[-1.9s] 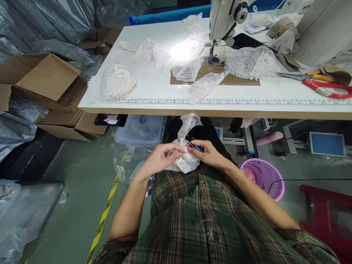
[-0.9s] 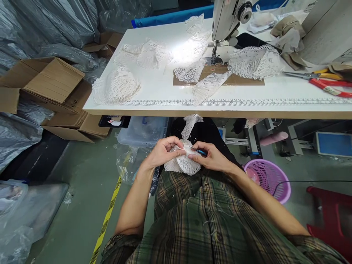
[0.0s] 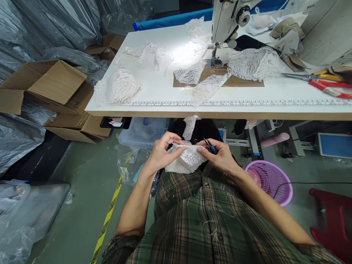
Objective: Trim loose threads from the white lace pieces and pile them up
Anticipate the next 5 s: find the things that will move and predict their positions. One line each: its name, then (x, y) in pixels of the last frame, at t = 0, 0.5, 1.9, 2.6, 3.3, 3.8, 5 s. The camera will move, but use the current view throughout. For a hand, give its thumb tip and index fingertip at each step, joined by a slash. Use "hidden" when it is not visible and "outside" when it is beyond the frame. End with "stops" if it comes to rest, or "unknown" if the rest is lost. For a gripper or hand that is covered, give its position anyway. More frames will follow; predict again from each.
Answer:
blue thread snips: (211, 147) (212, 148) (203, 163) hidden hidden (202, 134) (199, 143)
white lace piece: (190, 126) (190, 126) (186, 176) (180, 157) (180, 158) (181, 157) hidden
white lace piece: (209, 88) (209, 88) (209, 88) (209, 88) (209, 88) (209, 88) (183, 158)
left hand: (185, 150)/(180, 142) (183, 163)/(184, 149) (188, 158)/(187, 160) (185, 150)/(185, 150) (183, 147)/(183, 149) (185, 148)/(186, 150) (193, 150)/(192, 149)
right hand: (197, 150)/(196, 148) (200, 153)/(201, 154) (191, 169)/(188, 170) (185, 140)/(185, 150) (189, 145)/(193, 155) (196, 135)/(193, 138) (201, 144)/(199, 157)

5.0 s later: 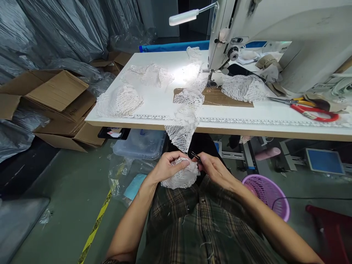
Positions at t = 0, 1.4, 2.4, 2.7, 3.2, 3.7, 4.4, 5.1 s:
blue thread snips: (196, 157) hidden (197, 156) (196, 161) (198, 165) (199, 163) (201, 162) (214, 150)
white lace piece: (181, 172) (180, 172) (188, 178) (184, 173) (182, 172) (182, 172) (181, 173) (179, 172)
white lace piece: (181, 133) (181, 133) (181, 133) (181, 133) (181, 133) (181, 133) (181, 133) (191, 139)
left hand: (191, 164)/(189, 163) (187, 161)/(186, 166) (190, 174)/(188, 172) (187, 171)/(183, 170) (188, 166)/(182, 162) (185, 165)/(181, 153) (184, 166)/(181, 150) (186, 143)/(179, 135)
right hand: (198, 159)/(196, 171) (187, 158)/(186, 162) (186, 158)/(187, 159) (187, 166)/(184, 168) (188, 170)/(186, 168) (190, 166)/(185, 165) (191, 164)/(189, 165) (204, 147)/(207, 154)

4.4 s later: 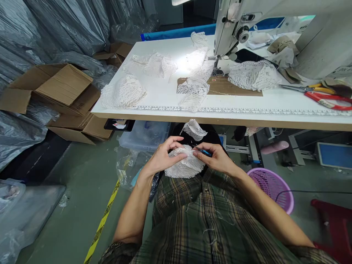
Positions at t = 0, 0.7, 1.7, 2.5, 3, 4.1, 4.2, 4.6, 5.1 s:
blue thread snips: (205, 153) (218, 141) (203, 157) (206, 146) (208, 139) (208, 146) (208, 146) (196, 139) (198, 141)
white lace piece: (195, 131) (195, 128) (183, 166) (182, 164) (180, 157) hidden hidden hidden hidden
white lace piece: (193, 93) (193, 93) (193, 93) (193, 93) (193, 93) (185, 160) stops
left hand: (187, 156)/(184, 141) (190, 134)/(183, 126) (189, 156)/(188, 154) (188, 154)/(187, 155) (180, 135)/(179, 135) (191, 151)/(190, 145) (192, 150)/(192, 146) (192, 147)/(191, 149) (189, 146)/(188, 149)
right hand: (195, 154)/(192, 155) (209, 137)/(211, 144) (193, 158)/(193, 163) (189, 150)/(192, 159) (213, 137)/(203, 147) (195, 150)/(194, 149) (196, 149)/(195, 149) (200, 139)/(196, 149) (195, 142)/(197, 152)

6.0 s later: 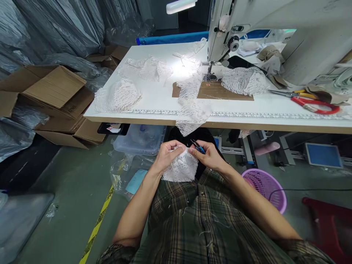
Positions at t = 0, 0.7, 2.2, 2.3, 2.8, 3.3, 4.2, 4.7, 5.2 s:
blue thread snips: (199, 147) (223, 137) (201, 157) (201, 157) (200, 152) (200, 152) hidden hidden hidden
white lace piece: (180, 163) (203, 152) (181, 165) (181, 165) (181, 165) (180, 165) (185, 166) stops
white lace piece: (193, 117) (193, 117) (193, 117) (193, 117) (193, 117) (193, 117) (194, 116) (173, 167) (174, 169)
left hand: (187, 149)/(185, 151) (179, 161)/(178, 147) (186, 154)/(177, 144) (185, 154)/(176, 142) (183, 153)/(179, 151) (183, 163)/(179, 148) (187, 128)/(189, 132) (167, 172)/(166, 174) (170, 178)/(179, 181)
right hand: (188, 151)/(192, 155) (212, 141)/(211, 143) (191, 158)/(191, 155) (191, 157)/(190, 154) (191, 155)/(187, 153) (191, 157)/(186, 154) unknown

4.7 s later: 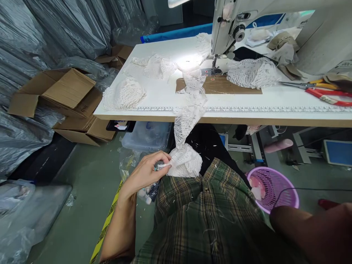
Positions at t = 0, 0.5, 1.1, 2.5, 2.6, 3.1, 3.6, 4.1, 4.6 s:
blue thread snips: hidden hidden (200, 160) hidden hidden hidden (196, 130) (202, 136) (200, 133)
white lace piece: (188, 117) (188, 117) (188, 117) (188, 117) (188, 117) (188, 117) (180, 127) (180, 151) (183, 148)
left hand: (170, 167)/(169, 169) (173, 173)/(181, 175) (188, 167)/(188, 156) (181, 158)/(181, 161) (181, 159)/(179, 165) (181, 159)/(179, 165) (180, 153)/(180, 156) (189, 137)/(185, 139) (186, 131)/(189, 131)

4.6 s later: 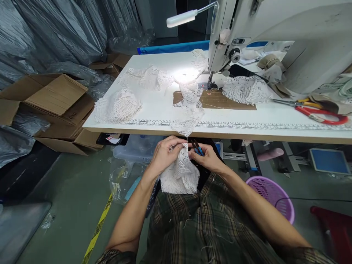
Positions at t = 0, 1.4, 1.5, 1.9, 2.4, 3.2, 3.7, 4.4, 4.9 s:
blue thread snips: (199, 149) hidden hidden (194, 149) (224, 144) (202, 161) (201, 164) (206, 168) (204, 167)
white lace piece: (183, 167) (181, 172) (181, 172) (181, 173) (210, 161) (189, 179) (189, 181) (186, 182) (187, 182)
left hand: (184, 147)/(188, 146) (186, 150)/(187, 155) (185, 151)/(186, 157) (186, 154)/(185, 159) (181, 161)/(177, 150) (193, 173)/(194, 170) (193, 176)/(188, 175) (190, 171)/(184, 168) (188, 172)/(184, 171)
right hand: (187, 154)/(185, 153) (191, 144)/(189, 151) (190, 148)/(189, 156) (187, 153)/(188, 156) (214, 148)/(213, 152) (192, 164)/(191, 165) (191, 167)/(189, 169) (193, 173)/(194, 172) (195, 169)/(196, 172)

